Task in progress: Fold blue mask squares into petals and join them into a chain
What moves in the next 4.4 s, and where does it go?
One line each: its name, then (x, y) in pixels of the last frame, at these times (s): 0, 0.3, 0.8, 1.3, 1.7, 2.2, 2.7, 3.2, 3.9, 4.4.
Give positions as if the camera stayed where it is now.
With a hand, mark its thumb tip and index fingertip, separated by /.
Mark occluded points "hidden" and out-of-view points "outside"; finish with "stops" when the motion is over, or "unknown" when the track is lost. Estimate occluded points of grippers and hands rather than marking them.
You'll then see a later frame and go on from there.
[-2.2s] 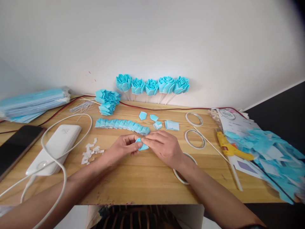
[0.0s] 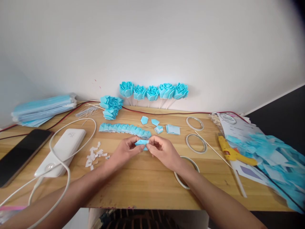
folded blue mask petal: (142, 144) (142, 144) (141, 144) (141, 146) (142, 148) (141, 147) (141, 147) (141, 145) (144, 151) (146, 142)
left hand: (148, 146)/(144, 148) (145, 145)/(139, 150) (144, 147)/(138, 150) (145, 147)/(139, 151) (145, 148)/(139, 153) (144, 148)/(140, 153) (145, 149)/(141, 153) (142, 145)/(142, 151) (145, 146)/(142, 156) (143, 145)/(139, 150)
right hand: (147, 145)/(149, 149) (156, 136)/(153, 137) (170, 148)/(167, 149) (168, 145)/(165, 146) (163, 147)/(157, 147) (148, 148)/(145, 148) (148, 148)/(144, 148) (150, 149)/(141, 147) (148, 151)/(143, 139) (150, 147)/(145, 134)

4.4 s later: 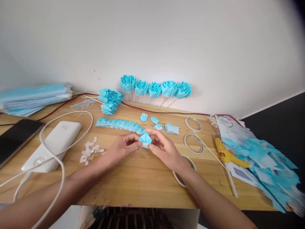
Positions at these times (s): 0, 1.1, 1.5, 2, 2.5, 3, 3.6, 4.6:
right hand: (149, 144)/(145, 131) (173, 131)/(168, 123) (166, 154)/(165, 153) (170, 146)/(168, 147) (149, 139)/(145, 140) (152, 142)/(145, 140) (151, 143)/(142, 141) (151, 146)/(141, 142)

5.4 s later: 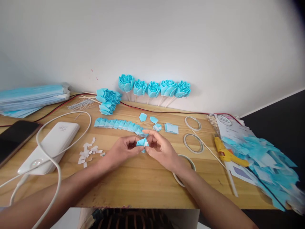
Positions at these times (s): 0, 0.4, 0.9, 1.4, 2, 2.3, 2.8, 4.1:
folded blue mask petal: (142, 144) (142, 147) (146, 144) (146, 139) (145, 139) (173, 116) (154, 126) (154, 126)
left hand: (144, 147)/(143, 149) (144, 150)/(141, 153) (144, 146)/(141, 150) (143, 144)/(139, 147) (141, 140)/(137, 145) (136, 133)/(131, 142) (142, 143)/(138, 151) (143, 150)/(138, 157)
right hand: (146, 148)/(142, 133) (146, 146)/(142, 134) (148, 142)/(145, 130) (146, 143)/(144, 128) (149, 142)/(146, 126) (174, 122)/(174, 112) (182, 142)/(177, 134) (172, 134)/(167, 118)

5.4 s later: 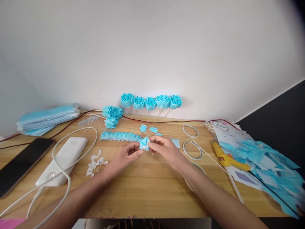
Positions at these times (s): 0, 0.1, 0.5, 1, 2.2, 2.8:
folded blue mask petal: (145, 144) (142, 146) (145, 156) (146, 154) (143, 152) (160, 124)
left hand: (143, 151)/(141, 153) (142, 150)/(138, 155) (144, 157)/(137, 162) (143, 153)/(143, 158) (143, 153)/(140, 156) (147, 167)/(146, 170)
right hand: (148, 144)/(147, 147) (145, 147)/(144, 149) (146, 149)/(149, 156) (146, 149)/(147, 155) (146, 151)/(148, 156) (165, 126)/(161, 126)

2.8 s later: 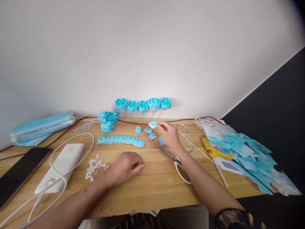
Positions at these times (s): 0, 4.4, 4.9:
folded blue mask petal: (153, 125) (142, 134) (142, 134)
white-handled scissors: (177, 163) (177, 163) (190, 162)
right hand: (157, 126)/(154, 126) (197, 189)/(183, 188) (186, 168)/(177, 156)

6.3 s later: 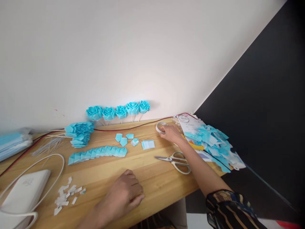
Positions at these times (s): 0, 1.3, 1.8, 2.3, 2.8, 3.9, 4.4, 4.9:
thin wooden skewer: (174, 144) (174, 144) (174, 144) (180, 149) stops
blue and white mask square: (148, 144) (148, 144) (148, 144) (148, 144) (148, 144) (147, 150) (128, 152) (125, 151)
right hand: (161, 133)/(163, 133) (181, 160)/(178, 159) (179, 152)/(179, 150) (178, 141)/(177, 143) (153, 143)/(148, 136) (147, 146)/(140, 143) (130, 147)/(125, 139) (130, 145)/(126, 145)

